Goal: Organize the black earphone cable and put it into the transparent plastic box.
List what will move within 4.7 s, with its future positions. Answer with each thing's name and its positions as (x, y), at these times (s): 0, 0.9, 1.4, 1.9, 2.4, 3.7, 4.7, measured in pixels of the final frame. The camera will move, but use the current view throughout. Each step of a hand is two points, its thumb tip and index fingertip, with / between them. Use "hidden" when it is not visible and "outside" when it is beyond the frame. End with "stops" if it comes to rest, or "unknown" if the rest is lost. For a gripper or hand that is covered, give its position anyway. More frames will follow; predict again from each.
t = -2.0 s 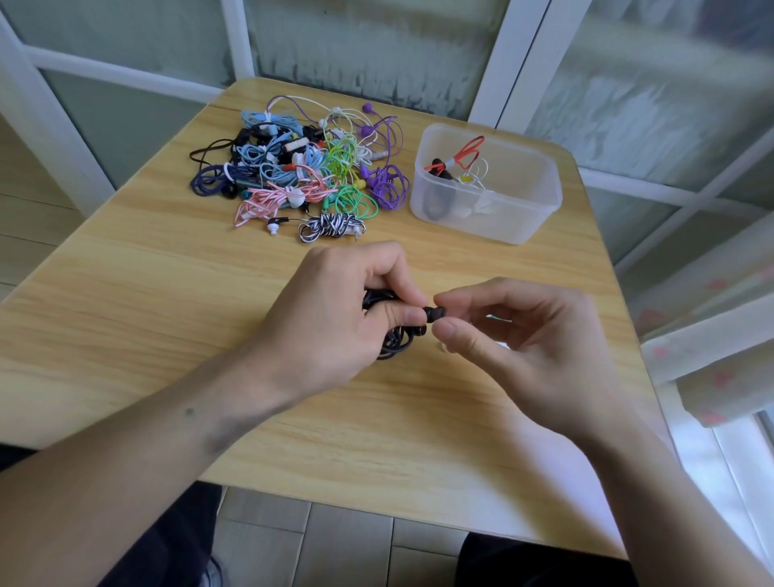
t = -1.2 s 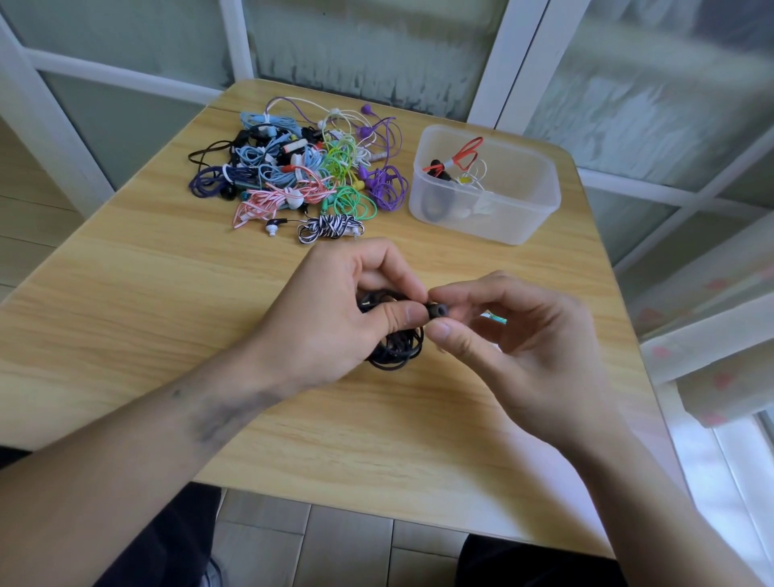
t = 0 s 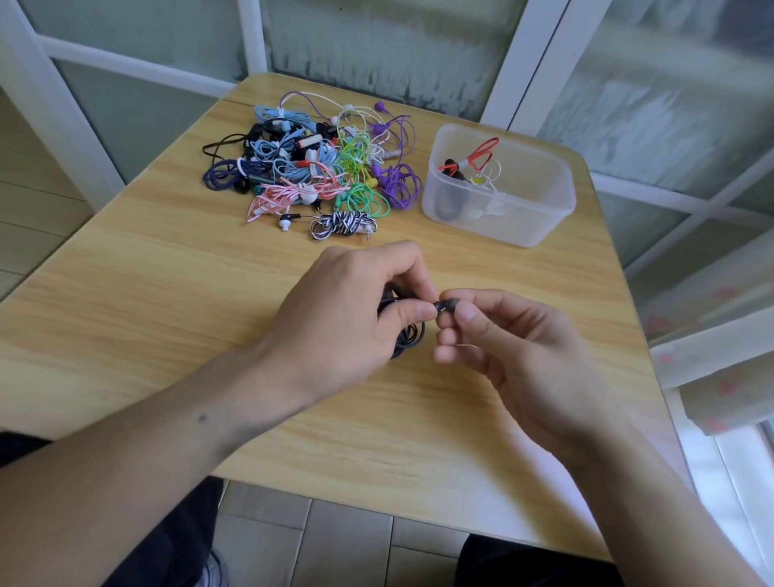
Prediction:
black earphone cable: (402, 327) (403, 323) (404, 324) (403, 340) (409, 330) (419, 324) (379, 306)
black ear tip: (451, 305) (450, 314) (445, 322) (446, 327) hidden hidden hidden
left hand: (432, 304)/(430, 298) (436, 304)/(432, 300) (431, 302)/(434, 309) (432, 325)/(434, 314) (432, 306)/(431, 303) (427, 268)/(432, 263) (406, 229)/(408, 253)
right hand: (462, 310)/(440, 307) (466, 326)/(435, 312) (455, 334)/(436, 323) (456, 327)/(444, 323) (447, 305)/(437, 311) (533, 315)/(505, 301) (493, 295)/(483, 300)

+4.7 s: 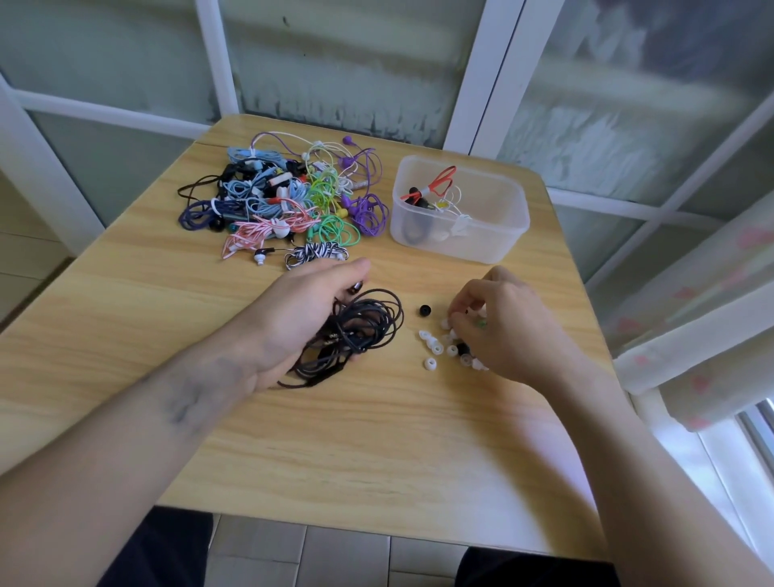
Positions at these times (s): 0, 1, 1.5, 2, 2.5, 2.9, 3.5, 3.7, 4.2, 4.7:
black earphone cable: (351, 332) (327, 336) (370, 366) (362, 362) (367, 360) (364, 370) (355, 382) (350, 390) (350, 396) (351, 398)
black ear tip: hidden hidden hidden (422, 324) (429, 317) (428, 324) (432, 345) (429, 355) (423, 359) (431, 356)
left hand: (370, 259)/(376, 279) (365, 250)/(389, 278) (423, 336)/(419, 328) (407, 321)/(416, 302) (415, 332)/(405, 310) (417, 341)/(409, 320) (417, 358)/(407, 339) (415, 367)/(405, 346) (416, 370)/(408, 349) (417, 373)/(406, 353)
right hand: (460, 312)/(452, 317) (376, 363)/(380, 370) (409, 344)/(405, 348) (420, 342)/(426, 326) (432, 336)/(429, 319) (434, 336)/(426, 316) (437, 347)/(416, 333) (436, 362)/(415, 349) (437, 378)/(419, 356) (437, 358)/(425, 348)

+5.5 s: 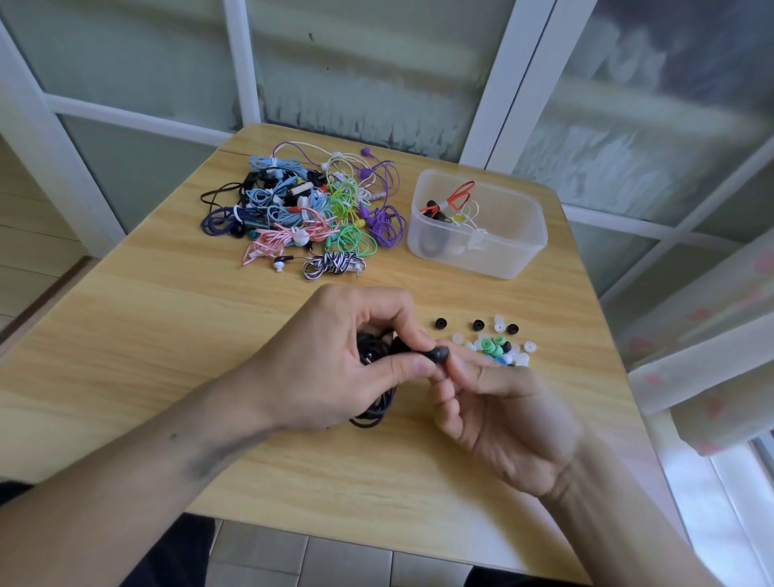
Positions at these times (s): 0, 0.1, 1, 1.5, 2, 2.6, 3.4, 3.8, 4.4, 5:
black earphone cable: (374, 381) (372, 382) (389, 382) (382, 392) (373, 405) (376, 415) (372, 400) (406, 340) (372, 383) (373, 388)
black ear tip: (441, 353) (438, 348) (448, 339) (458, 339) (451, 366) (450, 369) (436, 348) (423, 337) (438, 333) (443, 343)
left hand: (434, 363)/(423, 351) (430, 358)/(420, 345) (448, 354)/(431, 340) (450, 355)/(431, 336) (437, 380)/(430, 357) (442, 385)/(430, 363) (432, 363)/(417, 345) (413, 328)/(414, 325) (421, 343)/(411, 329) (424, 352)/(413, 338)
right hand: (454, 376)/(426, 354) (447, 361)/(423, 343) (463, 354)/(441, 341) (460, 356)/(460, 334) (460, 369)/(449, 359) (459, 381)/(445, 369) (443, 355)/(431, 339) (434, 344)/(416, 328) (441, 339)/(434, 327) (450, 352)/(443, 345)

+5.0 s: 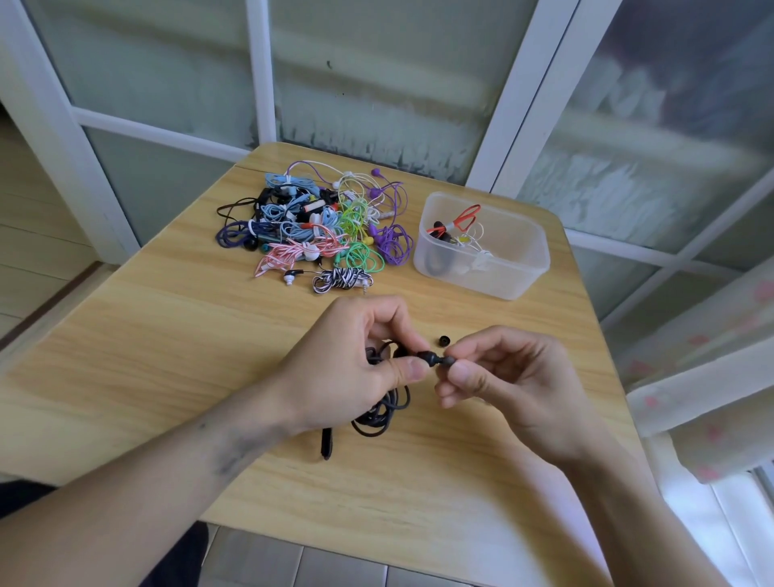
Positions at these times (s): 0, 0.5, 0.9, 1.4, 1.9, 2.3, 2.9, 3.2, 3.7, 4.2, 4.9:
black earphone cable: (377, 402) (378, 404) (379, 406) (393, 377) (381, 412) (390, 398) (415, 321) (420, 303) (489, 250) (529, 186) (493, 231)
black ear tip: (447, 361) (446, 363) (443, 365) (438, 371) (446, 359) (438, 344) (453, 303) (467, 257) (566, 93) (617, 19) hidden
left hand: (428, 369)/(419, 354) (428, 369)/(418, 356) (433, 369)/(424, 357) (426, 369)/(428, 354) (438, 372)/(421, 355) (430, 349)/(416, 341) (444, 305)/(443, 293) (447, 258)/(434, 234) (456, 287)/(437, 206) (515, 155)/(515, 167) (433, 202)/(432, 217)
right hand: (454, 370)/(448, 362) (452, 375)/(440, 363) (443, 373)/(431, 362) (455, 393)/(433, 372) (458, 367)/(448, 352) (441, 350)/(433, 339) (462, 310)/(442, 298) (477, 262)/(470, 256) (570, 97)/(551, 95) (628, 25)/(605, 26) (517, 223)/(504, 223)

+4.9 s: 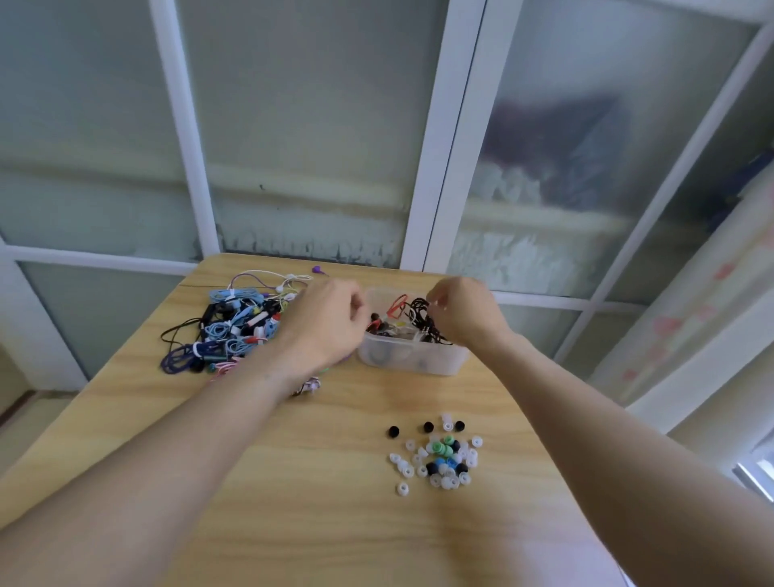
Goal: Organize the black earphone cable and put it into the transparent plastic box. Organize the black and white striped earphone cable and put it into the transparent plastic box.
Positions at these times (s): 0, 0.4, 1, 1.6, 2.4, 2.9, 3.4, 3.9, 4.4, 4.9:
black and white striped earphone cable: (308, 386) (295, 385) (320, 370) (318, 435) (346, 454) (345, 447) (346, 457) (335, 453) (331, 450) (335, 454)
translucent white ear tip: hidden hidden hidden hidden hidden hidden hidden (446, 424) (445, 408) (387, 445)
left hand: (361, 309)/(362, 322) (295, 390)/(293, 366) (315, 371)/(322, 357) (353, 425)/(351, 407) (385, 474)/(378, 454) (375, 456)/(379, 441) (378, 469)/(380, 447) (369, 465)/(365, 444) (361, 455)/(362, 432) (372, 451)/(371, 433)
right hand: (440, 309)/(431, 308) (386, 342)/(372, 340) (373, 389)/(365, 378) (377, 452)/(370, 438) (388, 466)/(370, 451) (395, 445)/(391, 458) (405, 451)/(396, 444) (447, 415)/(445, 412) (444, 411)/(449, 404) (386, 464)/(394, 444)

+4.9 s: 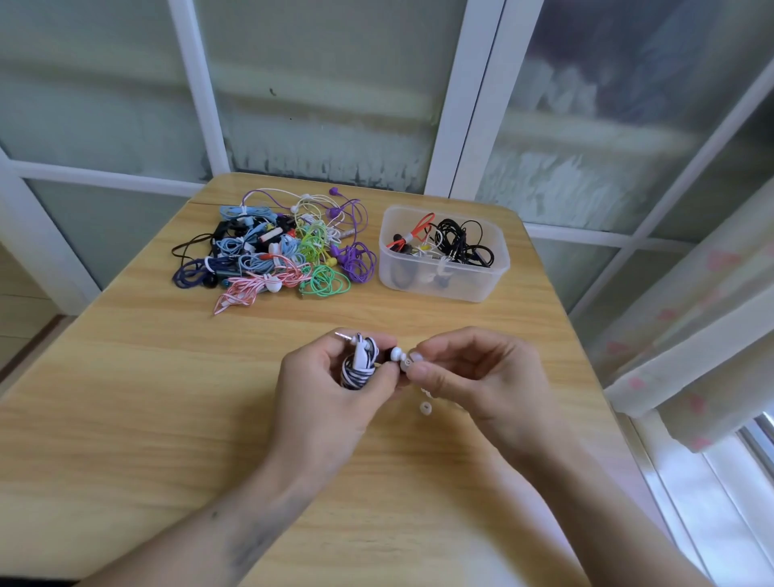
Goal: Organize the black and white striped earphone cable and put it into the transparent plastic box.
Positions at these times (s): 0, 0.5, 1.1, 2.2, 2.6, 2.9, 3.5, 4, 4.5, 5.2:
black and white striped earphone cable: (359, 362) (364, 370) (359, 373) (352, 370) (353, 375) (355, 373) (346, 363) (353, 357) (367, 348) (368, 365)
translucent white ear tip: (415, 358) (414, 360) (416, 368) (413, 366) (412, 372) (411, 366) (408, 355) (405, 347) (408, 326) (396, 332)
left hand: (398, 365)/(398, 345) (415, 373)/(401, 356) (407, 364)/(411, 357) (405, 366)/(407, 357) (402, 371)/(409, 365) (406, 366)/(411, 361) (395, 356)/(397, 348) (406, 356)/(406, 346) (404, 330)/(410, 314) (412, 352)/(409, 337)
right hand: (413, 376)/(421, 358) (414, 381)/(416, 357) (421, 374)/(422, 367) (419, 371)/(402, 362) (417, 381)/(410, 370) (414, 379)/(397, 367) (405, 362)/(396, 350) (406, 353)/(388, 352) (416, 334)/(400, 328) (475, 351)/(472, 346)

